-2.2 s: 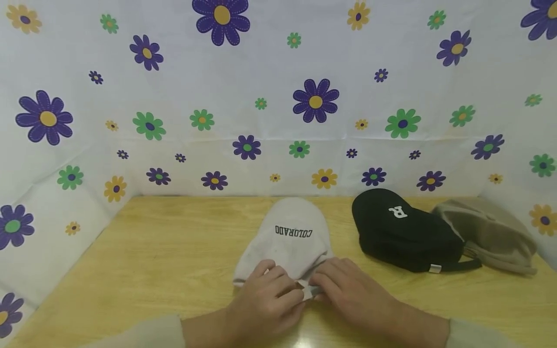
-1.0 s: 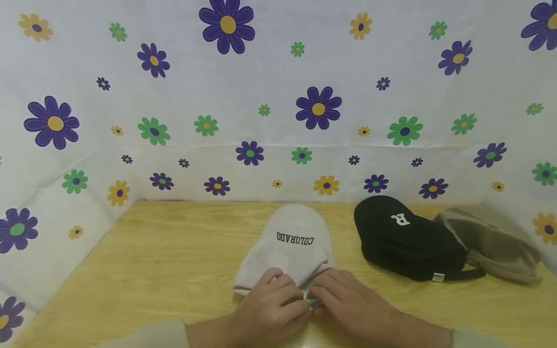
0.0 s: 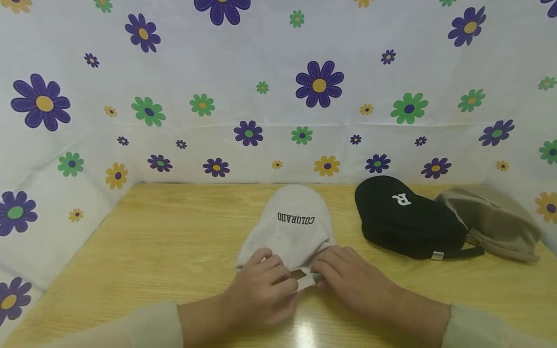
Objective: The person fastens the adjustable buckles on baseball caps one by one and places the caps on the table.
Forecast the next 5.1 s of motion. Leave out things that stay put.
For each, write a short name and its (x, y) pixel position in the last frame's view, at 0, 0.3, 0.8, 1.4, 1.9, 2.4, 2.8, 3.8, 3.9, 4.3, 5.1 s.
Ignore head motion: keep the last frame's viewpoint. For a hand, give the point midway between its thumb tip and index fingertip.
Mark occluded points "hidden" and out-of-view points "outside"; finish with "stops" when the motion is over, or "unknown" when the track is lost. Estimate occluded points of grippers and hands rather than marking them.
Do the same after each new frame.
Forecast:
left hand: (284, 283) (285, 283) (283, 283) (283, 281) (283, 282) (283, 280) (279, 280) (296, 286) stops
right hand: (304, 270) (303, 269) (300, 272) (301, 272) (300, 272) (306, 268) (308, 271) (303, 279) (303, 279) (303, 279) (319, 273)

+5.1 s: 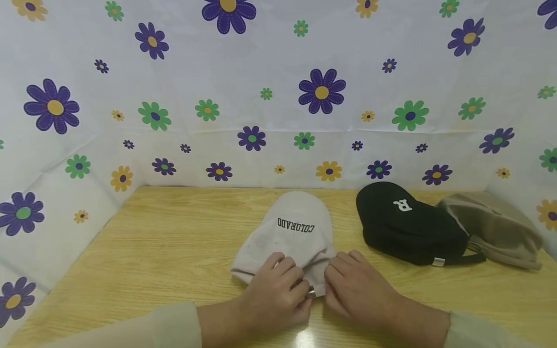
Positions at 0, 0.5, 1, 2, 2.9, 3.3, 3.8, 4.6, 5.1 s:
right hand: (320, 277) (307, 287) (305, 287) (312, 285) (316, 285) (318, 285) (322, 283) (326, 284) (327, 281)

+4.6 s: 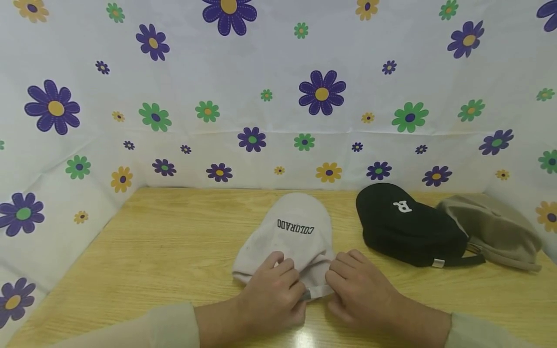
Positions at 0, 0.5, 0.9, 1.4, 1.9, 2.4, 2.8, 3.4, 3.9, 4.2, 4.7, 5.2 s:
light grey COLORADO baseball cap: (289, 243) (289, 242) (289, 242) (290, 242) (292, 243) (292, 244) (293, 243) (294, 243) (294, 243) (294, 243) (296, 245) (300, 247)
left hand: (288, 289) (288, 288) (289, 286) (292, 284) (295, 284) (295, 286) (294, 285) (293, 281) (291, 279) (291, 278) (295, 279) (299, 283)
right hand: (326, 285) (327, 282) (326, 283) (307, 284) (306, 288) (307, 289) (310, 288) (319, 288) (323, 288) (325, 286) (313, 285) (304, 283)

